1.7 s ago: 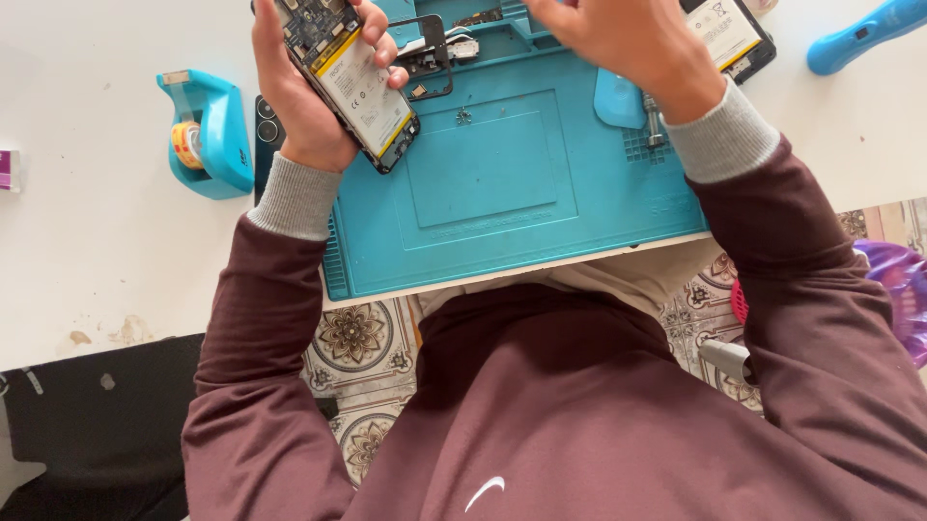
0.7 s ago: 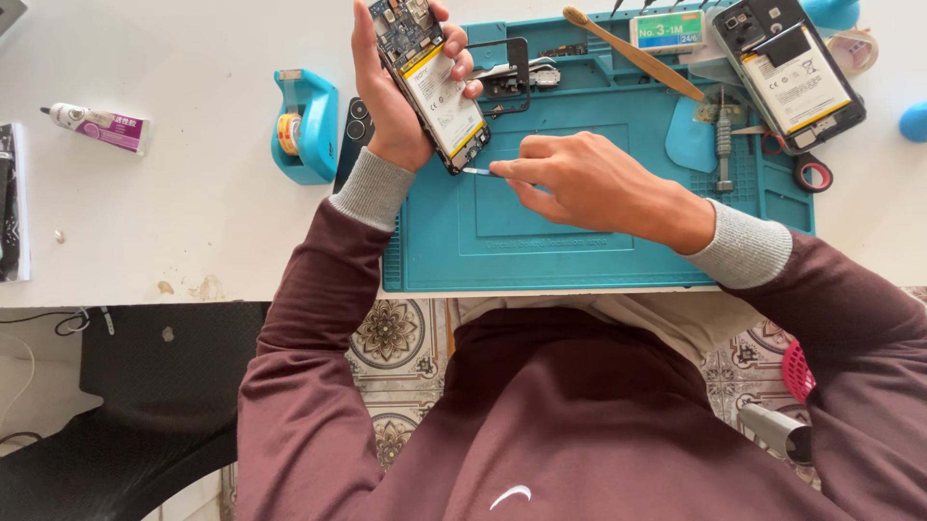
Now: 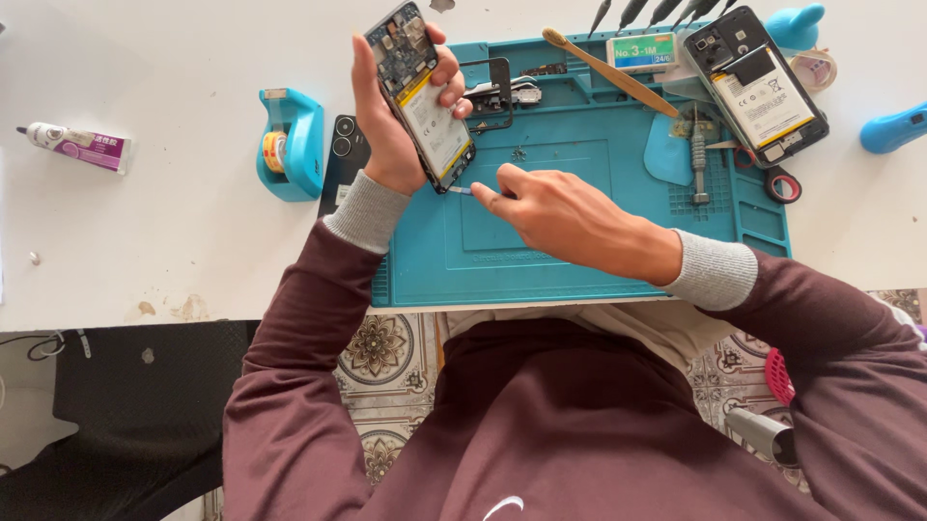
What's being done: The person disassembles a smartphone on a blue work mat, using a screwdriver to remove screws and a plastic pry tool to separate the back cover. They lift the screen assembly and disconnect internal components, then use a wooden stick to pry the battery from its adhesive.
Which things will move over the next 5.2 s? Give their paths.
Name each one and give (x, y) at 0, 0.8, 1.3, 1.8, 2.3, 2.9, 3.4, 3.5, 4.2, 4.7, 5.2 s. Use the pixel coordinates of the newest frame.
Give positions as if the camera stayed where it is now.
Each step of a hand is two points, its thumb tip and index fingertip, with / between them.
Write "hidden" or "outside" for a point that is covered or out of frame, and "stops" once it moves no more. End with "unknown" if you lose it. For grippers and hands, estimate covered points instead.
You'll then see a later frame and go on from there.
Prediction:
dark blue pry tool with metal tip: (485, 194) (482, 193) (481, 194) (513, 165) (543, 137) (592, 116) (528, 147) (523, 142) (521, 125) (548, 112) (547, 123)
small flat metal bracket plate: hidden hidden hidden (518, 155) (518, 156) (566, 120) hidden hidden hidden hidden hidden
tiny black and silver phone component: (481, 126) (481, 126) (481, 126) (481, 126) (481, 126) (481, 126) (481, 126) (481, 126) (513, 128) (536, 129) (532, 131)
black plastic phone midframe: (466, 95) (466, 95) (466, 95) (466, 95) (466, 95) (466, 95) (466, 95) (458, 90) (459, 71) stops
left hand: (348, 51)/(435, 48) (342, 50)/(428, 50) (336, 49)/(411, 53) (339, 57)/(404, 63) (340, 54)/(407, 60) (341, 56)/(407, 62) (335, 54)/(411, 54) stops
right hand: (516, 212)/(475, 186) (515, 209)/(478, 181) (502, 211)/(482, 184) (530, 140)/(525, 125) (540, 160)/(548, 142) (583, 131)/(591, 105) (522, 153)/(519, 138) (518, 152)/(506, 132) (510, 137)/(518, 122) (542, 122)/(548, 115) (544, 135)/(558, 126)

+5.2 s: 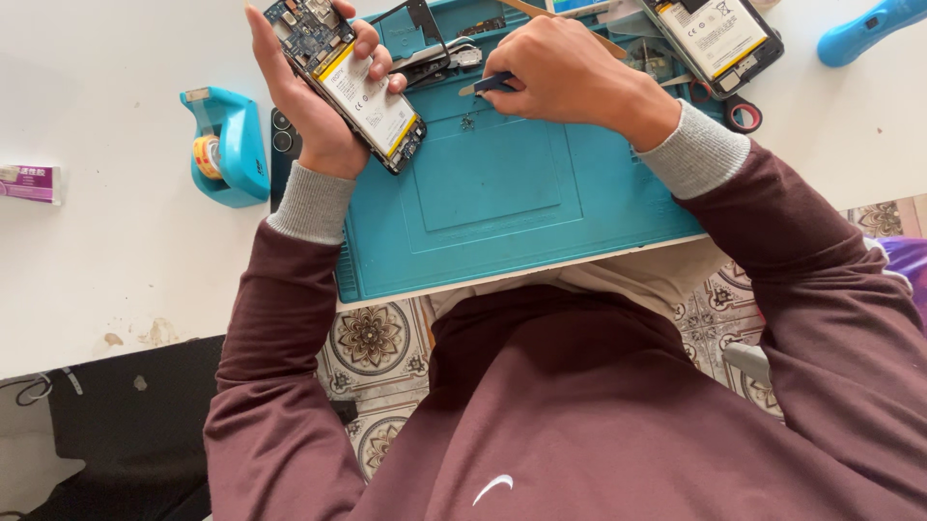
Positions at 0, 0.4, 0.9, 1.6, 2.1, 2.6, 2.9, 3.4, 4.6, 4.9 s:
opened smartphone with yellow-edged battery and blue board: (348, 84) (347, 82) (347, 83) (349, 84) (347, 84) (350, 85) (350, 86) (348, 84) (359, 96) (403, 143)
dark blue pry tool with metal tip: (495, 82) (492, 87) (478, 115) (467, 137) (501, 90) (495, 108) (492, 101) (481, 108) (475, 97) (490, 65)
tiny black and silver phone component: (479, 93) hidden hidden (454, 136) (485, 110) (482, 123) (478, 116) hidden (476, 117) (488, 86)
left hand: (247, 36)/(341, 25) (247, 34)/(340, 26) (249, 35)/(341, 24) (248, 31)/(343, 34) (250, 36)/(344, 28) (250, 36)/(346, 42) (249, 34)/(346, 43) (246, 31)/(341, 30) (277, 18)/(379, 42) (375, 43)/(414, 57)
right hand: (494, 96)/(507, 84) (496, 101)/(498, 90) (486, 123)/(482, 110) (474, 141)/(467, 130) (496, 107)/(501, 92) (492, 122)/(491, 109) (494, 113)/(490, 101) (473, 138)/(486, 107) (475, 112)/(486, 99) (488, 76)/(500, 62)

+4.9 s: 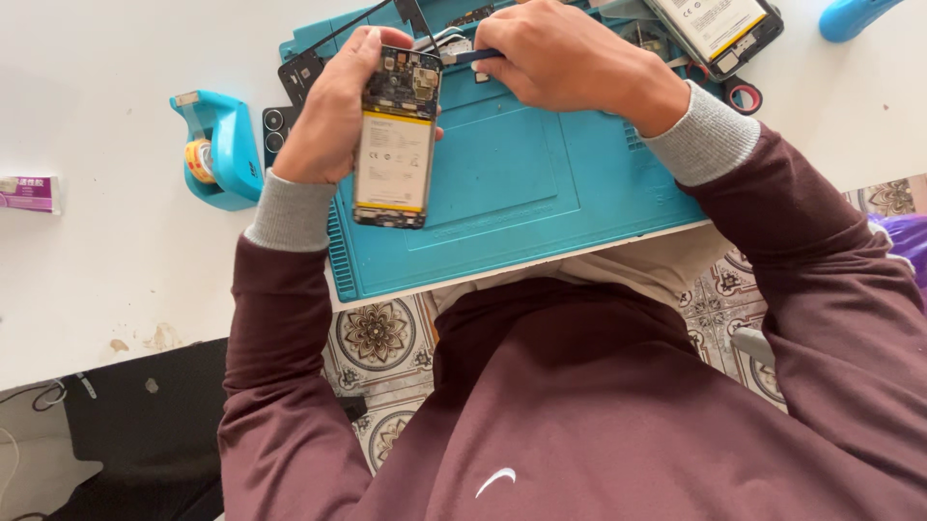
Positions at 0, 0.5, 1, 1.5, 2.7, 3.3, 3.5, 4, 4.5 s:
opened smartphone with yellow-edged battery and blue board: (397, 139) (429, 160) (433, 184) stops
tiny black and silver phone component: (481, 77) (479, 80) (478, 84) (471, 70) (464, 93) (462, 86) (461, 80) stops
left hand: (363, 37)/(404, 50) (412, 86)/(397, 93) (428, 108)/(404, 103) (489, 91)/(469, 62) (468, 102)/(457, 92) (469, 97)/(456, 86) (472, 90)/(445, 82) (470, 92)/(463, 59) (463, 86)/(453, 77)
right hand: (480, 67)/(493, 51) (486, 54)/(500, 39) (480, 76)/(492, 62) (475, 56)/(490, 52) (491, 82)/(495, 67) (468, 91)/(472, 79) (466, 89)/(472, 79) (470, 92)/(477, 80) (467, 78)/(473, 70)

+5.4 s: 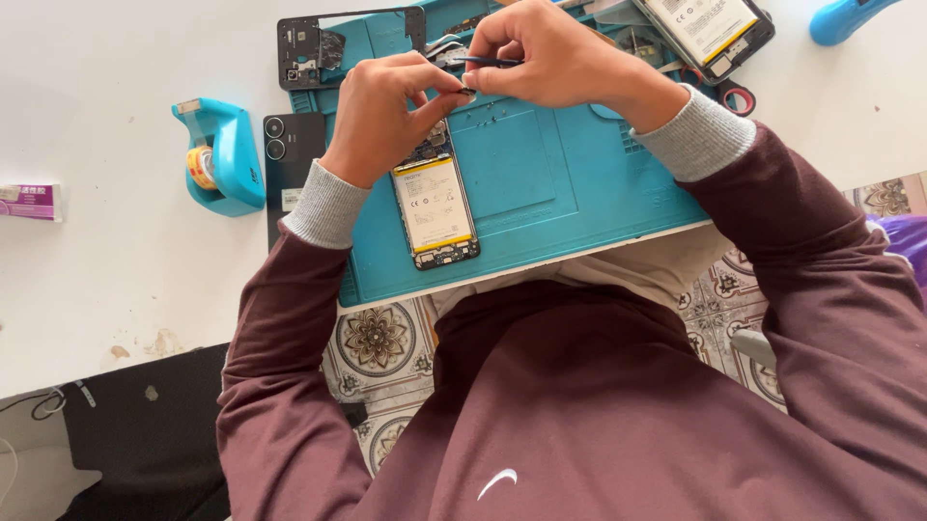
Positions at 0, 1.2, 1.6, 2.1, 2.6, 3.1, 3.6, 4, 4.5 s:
dark blue pry tool with metal tip: (492, 61) hidden (774, 108) (498, 68) (507, 49) (501, 56) (492, 76) (496, 71) (496, 84)
tiny black and silver phone component: (466, 91) (469, 81) (469, 79) (459, 66) (461, 73) (472, 80) (463, 79) (456, 78) (457, 85)
left hand: (468, 102)/(457, 89) (468, 94)/(454, 90) (469, 93)/(454, 91) (459, 84)/(454, 76) (464, 87)/(458, 84) (481, 102)/(463, 84) (476, 108)/(467, 97) (447, 84)/(441, 82) (445, 88)/(443, 88)
right hand: (473, 81)/(477, 74) outside/(776, 476) (643, 358)/(656, 286) (472, 110)/(468, 62) (474, 86)/(477, 80) (476, 77)/(485, 83) (477, 112)/(488, 108) (487, 99)/(498, 86) (477, 111)/(489, 91)

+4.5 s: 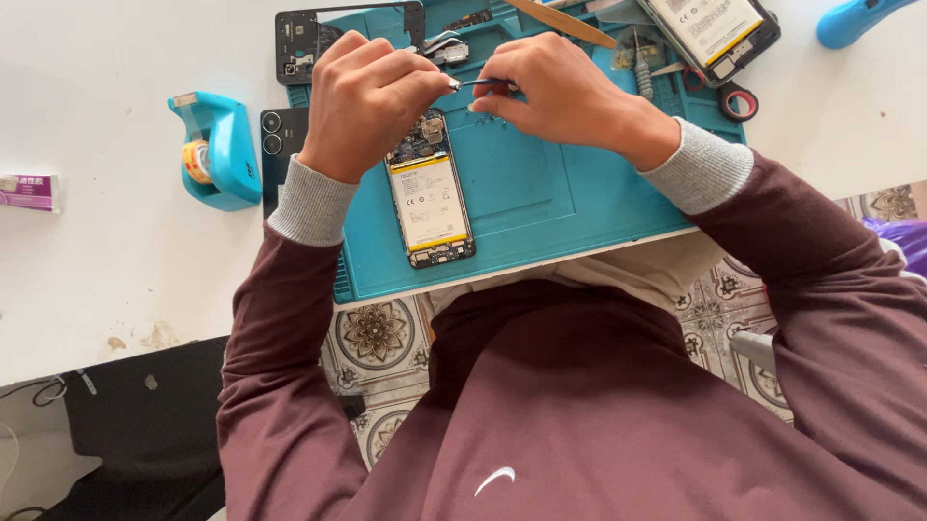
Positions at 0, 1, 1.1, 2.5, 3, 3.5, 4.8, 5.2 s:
opened smartphone with yellow-edged battery and blue board: (427, 188) (427, 188) (427, 188) (427, 188) (427, 188) (427, 188) (421, 186) (368, 91)
dark blue pry tool with metal tip: (495, 82) (497, 88) (496, 94) (506, 64) (523, 73) (538, 80) (516, 56) (523, 48)
tiny black and silver phone component: (455, 84) (464, 100) (465, 97) (468, 72) hidden hidden (481, 64) (484, 55)
left hand: (443, 86)/(440, 86) (454, 101)/(450, 98) (454, 98)/(453, 100) (461, 80)/(462, 75) unknown
right hand: (475, 110)/(488, 89) (473, 110)/(482, 95) (477, 112)/(486, 95) (478, 86)/(482, 64) unknown

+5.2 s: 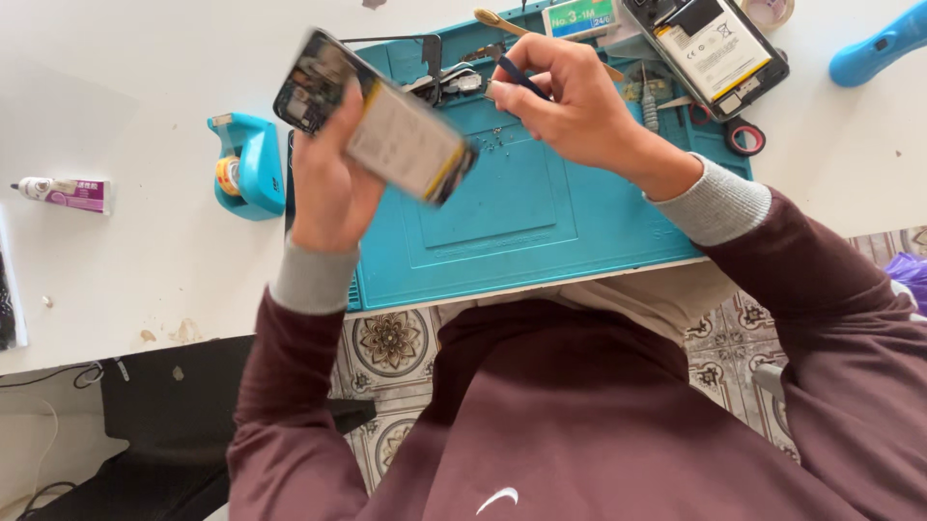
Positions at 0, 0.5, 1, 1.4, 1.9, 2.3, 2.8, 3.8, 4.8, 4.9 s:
opened smartphone with yellow-edged battery and blue board: (377, 119) (404, 85) (406, 81) (409, 78) (406, 58) (406, 64) (397, 64) (393, 65) (409, 63) (409, 64)
dark blue pry tool with metal tip: (526, 81) (522, 97) (514, 99) (534, 76) (543, 58) (527, 80) (528, 84) (527, 95) (505, 140) (508, 137)
tiny black and silver phone component: (488, 87) (483, 125) (478, 123) (493, 96) hidden hidden hidden hidden hidden hidden
left hand: (355, 98)/(359, 71) (333, 40)/(372, 25) (321, 70)/(360, 46) (358, 68)/(394, 31) (433, 74)/(426, 19) (437, 77)/(410, 8) (452, 84)/(397, 8) (460, 86)/(445, 30) (443, 71)/outside (446, 74)/outside
right hand: (498, 91)/(506, 92) (492, 122)/(492, 124) (484, 123)/(492, 128) (495, 93)/(500, 104) (503, 76)/(496, 64) (494, 104)/(487, 95) (489, 105)/(494, 95) (490, 112)/(502, 106) (501, 124)/(478, 100) (501, 119)/(482, 98)

